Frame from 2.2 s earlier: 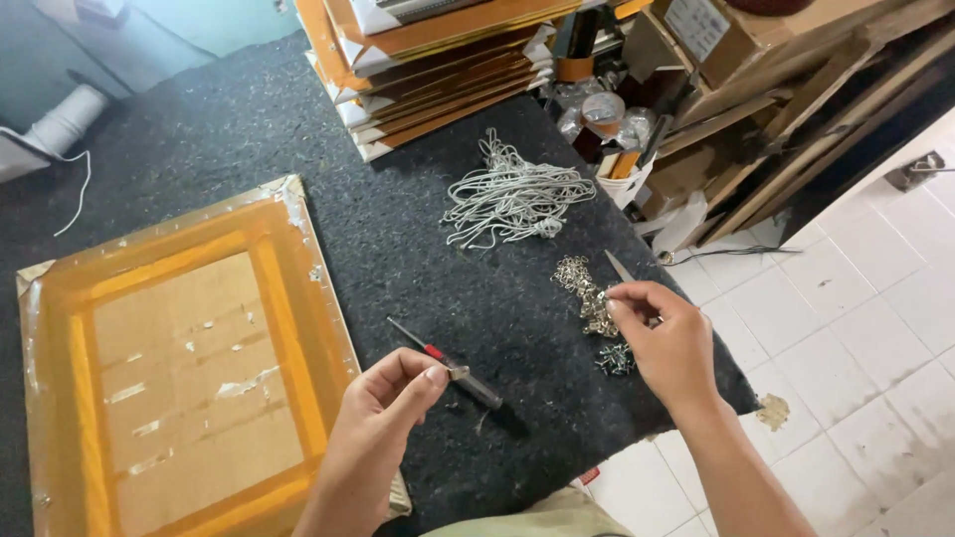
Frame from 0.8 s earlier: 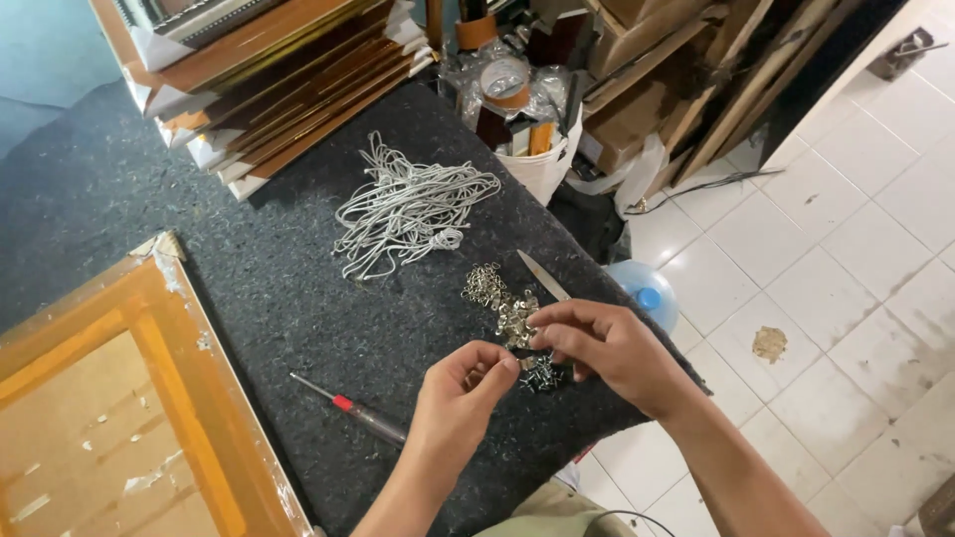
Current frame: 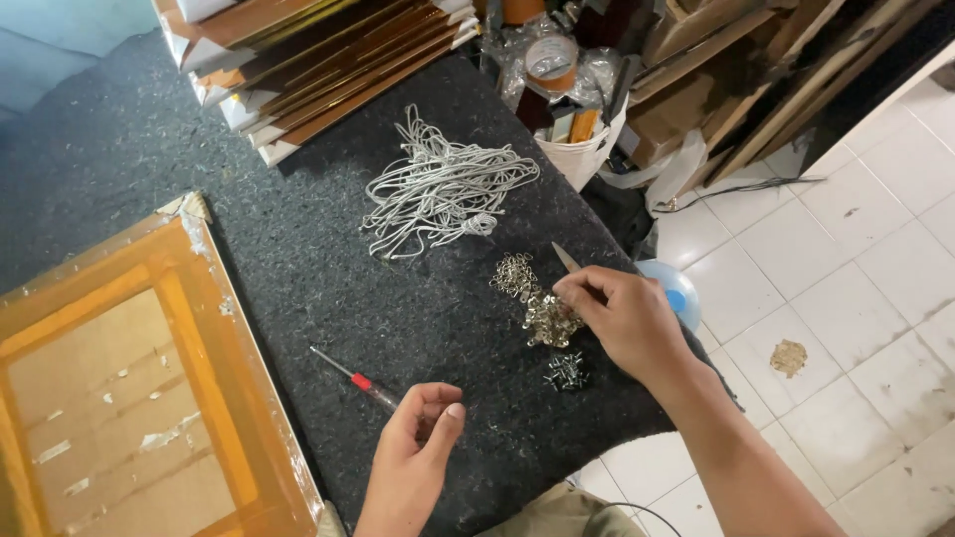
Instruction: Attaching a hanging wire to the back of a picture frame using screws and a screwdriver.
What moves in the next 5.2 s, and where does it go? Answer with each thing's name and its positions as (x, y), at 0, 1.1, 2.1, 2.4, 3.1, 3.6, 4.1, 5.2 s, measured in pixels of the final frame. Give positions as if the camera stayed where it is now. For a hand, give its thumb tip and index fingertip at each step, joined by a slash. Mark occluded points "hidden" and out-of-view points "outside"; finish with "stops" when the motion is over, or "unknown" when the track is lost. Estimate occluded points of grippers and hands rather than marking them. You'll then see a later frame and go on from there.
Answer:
screwdriver with red collar: (367, 386) (364, 395) (267, 433) (174, 501) outside outside outside outside
picture frame with orange-taped back: (112, 418) (107, 453) (191, 430) (161, 446) (103, 479) (67, 513) (39, 536) outside
left hand: (458, 403)/(466, 398) (136, 520)/(95, 484) outside outside outside outside outside outside
right hand: (562, 289)/(556, 295) (364, 440)/(392, 401) (252, 480)/(288, 467) outside/(195, 525) outside outside outside outside

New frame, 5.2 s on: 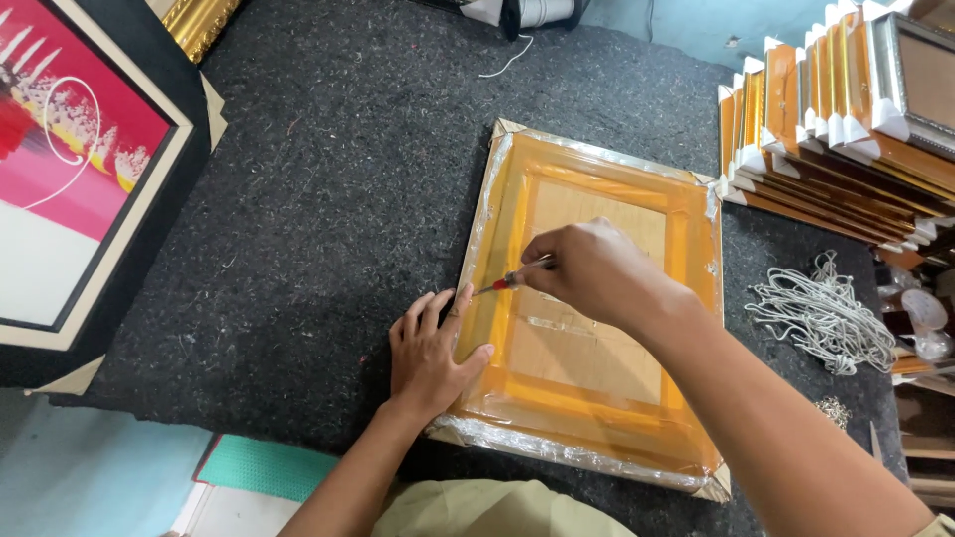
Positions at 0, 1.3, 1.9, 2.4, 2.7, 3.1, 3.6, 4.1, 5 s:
left hand: (489, 352)/(470, 286) (489, 351)/(464, 302) stops
right hand: (527, 275)/(527, 276) (517, 238)/(542, 268) (510, 276)/(536, 274) (522, 258)/(519, 263) (506, 276)/(502, 269) (519, 242)/(517, 252) (510, 260)/(539, 270) (486, 239)/(518, 272) (508, 236)/(511, 239)

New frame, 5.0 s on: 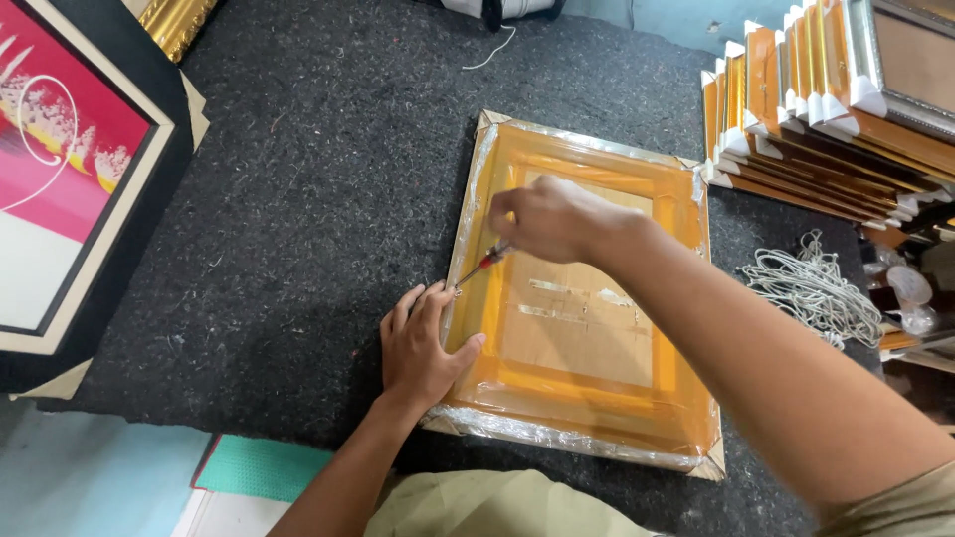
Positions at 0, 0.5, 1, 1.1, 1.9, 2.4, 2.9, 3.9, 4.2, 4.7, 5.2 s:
screwdriver with red collar: (495, 254) (497, 262) (484, 257) (480, 254) (486, 257) (485, 253) (473, 260) (483, 259) (488, 250) (491, 247) (491, 256)
right hand: (494, 222)/(497, 226) (492, 241)/(525, 266) (491, 265)/(483, 258) (465, 268)/(461, 241) (484, 272)/(481, 258) (479, 224)/(498, 237) (496, 248)/(492, 270) (507, 248)/(485, 264) (490, 271)/(482, 181) (505, 250)/(507, 214) (485, 224)/(521, 221)

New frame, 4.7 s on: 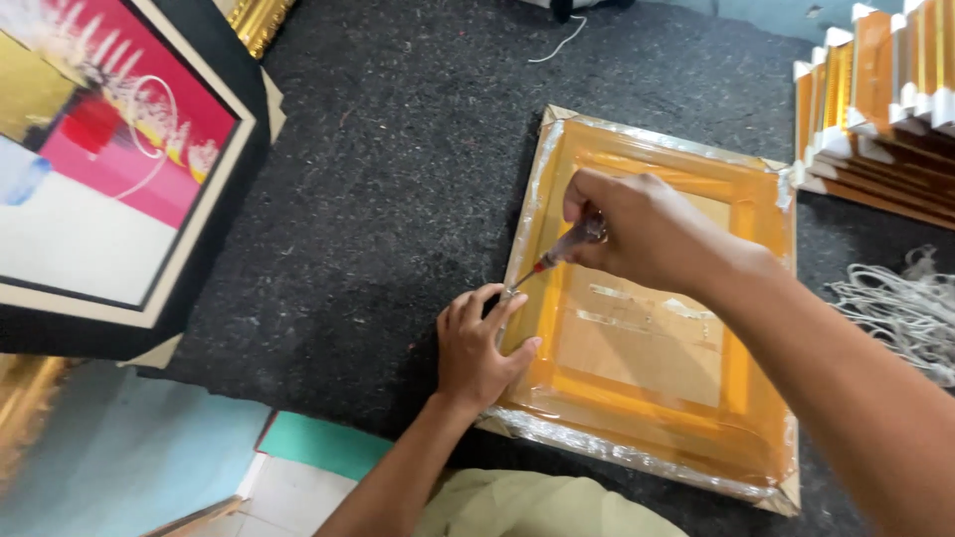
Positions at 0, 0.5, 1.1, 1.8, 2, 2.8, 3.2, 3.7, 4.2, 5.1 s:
screwdriver with red collar: (557, 252) (554, 260) (557, 263) (619, 325) (631, 347) stops
small metal hanger plate: (506, 295) (506, 296) (510, 294) (512, 294) (517, 293) hidden hidden hidden hidden outside
left hand: (534, 345)/(522, 299) (535, 345)/(522, 295) (536, 345)/(522, 297) (519, 303)/(506, 270) (520, 294)/(518, 290) (516, 298)/(517, 296) (550, 316)/(545, 318) (728, 386)/(727, 384) (873, 455)/(916, 456) outside
right hand: (575, 258)/(579, 221) (555, 230)/(591, 227) (562, 261)/(562, 218) (642, 356)/(633, 326) (641, 376)/(645, 341) (650, 382)/(647, 372) (629, 388)/(625, 381) (712, 395)/(692, 380) (847, 453)/(865, 477) outside

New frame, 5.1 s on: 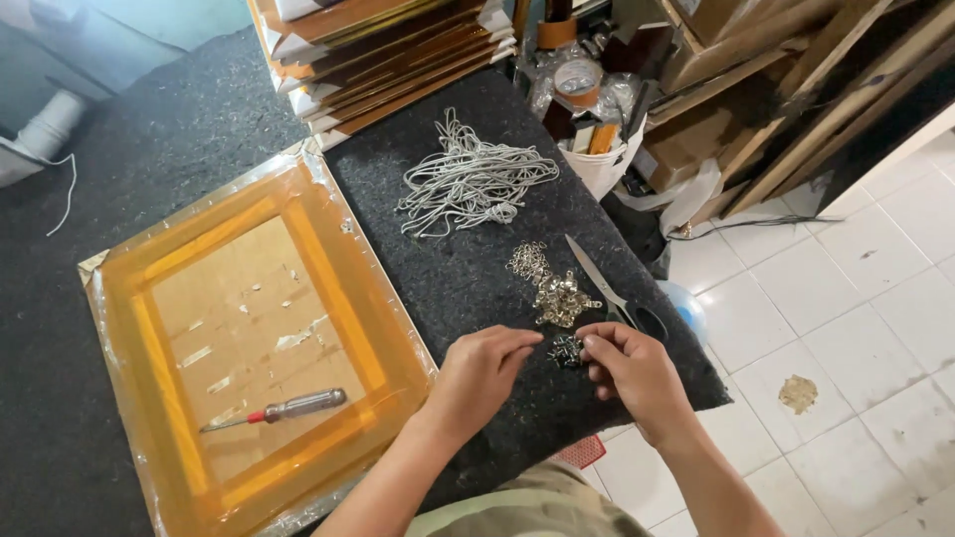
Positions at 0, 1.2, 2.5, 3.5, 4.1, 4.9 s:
small metal hanger plate: (579, 343) (216, 459) (65, 506) (43, 521) (95, 503) (90, 503)
left hand: (529, 351)/(541, 336) (216, 467)/(204, 472) (19, 522)/outside outside outside (46, 521)/(56, 519)
right hand: (590, 340)/(574, 342) (225, 451)/(228, 426) (124, 484)/(123, 467) (104, 499)/(104, 479) (149, 485)/(154, 472) (129, 489)/(141, 470)

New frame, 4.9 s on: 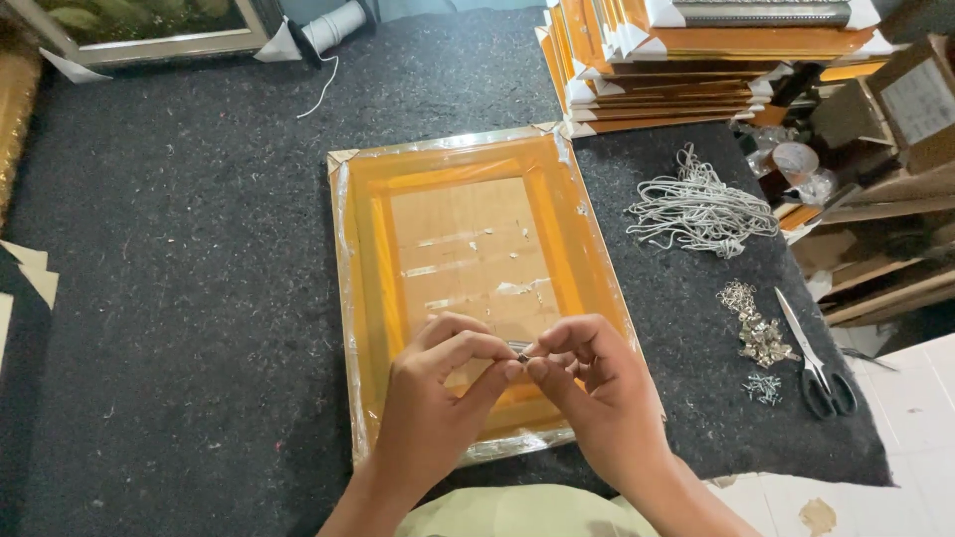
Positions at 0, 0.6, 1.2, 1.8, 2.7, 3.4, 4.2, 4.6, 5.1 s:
small metal hanger plate: (522, 361) (520, 358) (515, 372) (525, 371) (530, 370) (495, 347) (540, 345) (660, 332) (696, 334)
left hand: (521, 360)/(513, 363) (512, 357)/(508, 369) (502, 366)/(490, 384) (511, 366)/(506, 380) (514, 365)/(507, 383) (486, 344)/(488, 360) (534, 343)/(535, 358) (652, 329)/(647, 346) (690, 331)/(686, 349)
right hand: (532, 362)/(547, 350) (535, 355)/(550, 343) (507, 380)/(527, 341) (518, 382)/(542, 336) (532, 374)/(540, 359) (542, 353)/(551, 312) (655, 351)/(645, 333) (807, 316)/(795, 308) (791, 289)/(780, 278)

